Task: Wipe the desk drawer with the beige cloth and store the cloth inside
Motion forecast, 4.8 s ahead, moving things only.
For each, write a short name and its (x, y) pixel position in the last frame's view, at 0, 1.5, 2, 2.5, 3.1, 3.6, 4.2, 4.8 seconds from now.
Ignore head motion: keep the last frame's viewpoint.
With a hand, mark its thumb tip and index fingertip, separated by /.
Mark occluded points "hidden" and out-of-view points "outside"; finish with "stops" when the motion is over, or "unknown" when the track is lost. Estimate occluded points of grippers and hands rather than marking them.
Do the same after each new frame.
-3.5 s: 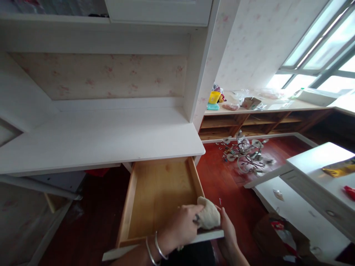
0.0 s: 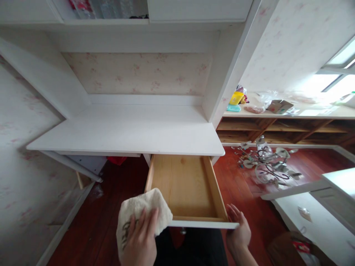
beige patterned cloth: (142, 220) hidden hidden hidden (159, 169) (162, 161) (199, 159) (195, 167)
wooden desk drawer with white front: (183, 194) (181, 185) (180, 174) (177, 162) (180, 152) stops
right hand: (238, 211)/(232, 206) (214, 218)/(213, 221) (202, 186)/(202, 189) (196, 157)/(196, 161) (207, 140)/(206, 142) (204, 135)/(204, 136) stops

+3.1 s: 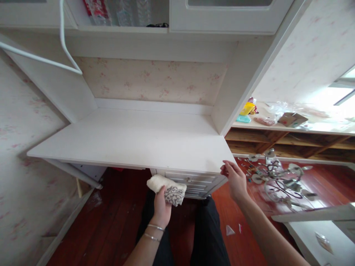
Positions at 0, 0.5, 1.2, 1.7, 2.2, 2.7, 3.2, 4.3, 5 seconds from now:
beige patterned cloth: (167, 189) (170, 179) (214, 182) (206, 186) (177, 183) (178, 179) (212, 184) (165, 179) (203, 184)
left hand: (166, 186)/(166, 184) (172, 175)/(171, 173) (217, 180)/(219, 178) (204, 182)/(207, 181) (177, 180)/(178, 177) (180, 176)/(178, 170) (211, 177)/(215, 175) (167, 178)/(164, 172) (206, 184)/(206, 179)
right hand: (225, 163)/(222, 163) (218, 152)/(217, 152) stops

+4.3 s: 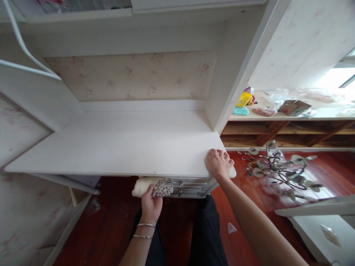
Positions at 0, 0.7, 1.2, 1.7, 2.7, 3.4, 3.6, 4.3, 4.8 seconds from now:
beige patterned cloth: (153, 187) (193, 190) (204, 193) (162, 191) (208, 193) (149, 186) (119, 186) (150, 145) (150, 145)
left hand: (154, 185)/(152, 179) (196, 190)/(196, 184) (203, 191)/(202, 188) (164, 187)/(161, 184) (207, 190)/(206, 188) (149, 183)/(147, 180) (123, 182)/(120, 179) (151, 154)/(159, 145) (151, 155)/(156, 144)

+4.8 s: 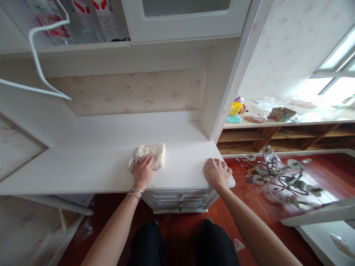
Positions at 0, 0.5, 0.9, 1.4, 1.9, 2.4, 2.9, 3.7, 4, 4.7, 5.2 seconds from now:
wooden desk drawer with white front: (180, 195) (180, 195) (180, 195) (180, 195) (180, 195) (180, 195) (180, 195) (177, 197) (182, 209) (187, 250) outside
left hand: (150, 168)/(155, 156) (161, 166)/(158, 156) (163, 168)/(164, 159) (129, 166)/(129, 164) (127, 171)/(126, 169) (127, 172)/(126, 170) (126, 171)/(125, 169) (125, 171)/(126, 170) (125, 171)/(126, 170) outside outside
right hand: (209, 163)/(210, 162) (209, 163)/(209, 162) (209, 162)/(209, 162) (209, 162)/(209, 162) (209, 163)/(209, 162) (209, 163)/(209, 162) (206, 192)/(204, 190) (179, 199)/(176, 200) (182, 232)/(177, 233) outside outside

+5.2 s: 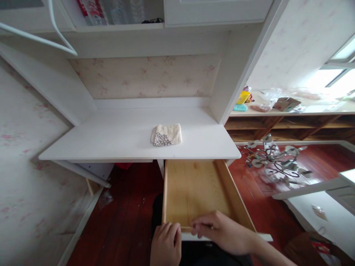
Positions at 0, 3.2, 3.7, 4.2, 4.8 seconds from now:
beige patterned cloth: (166, 134) (183, 179) (202, 177) (206, 179) (214, 210)
right hand: (198, 226)/(193, 239) (172, 186)/(171, 178) (200, 184)/(197, 174) (207, 187)/(204, 175) (224, 228)/(213, 211)

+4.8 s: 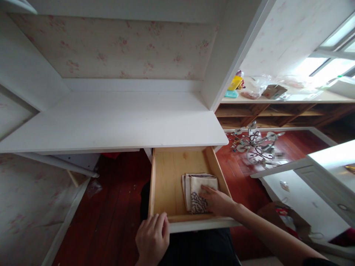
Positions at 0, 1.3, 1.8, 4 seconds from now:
beige patterned cloth: (200, 193) (170, 165) (190, 163) (177, 164)
right hand: (208, 209)/(198, 195) (161, 171)/(158, 161) (185, 169)/(182, 158) (173, 172)/(169, 160)

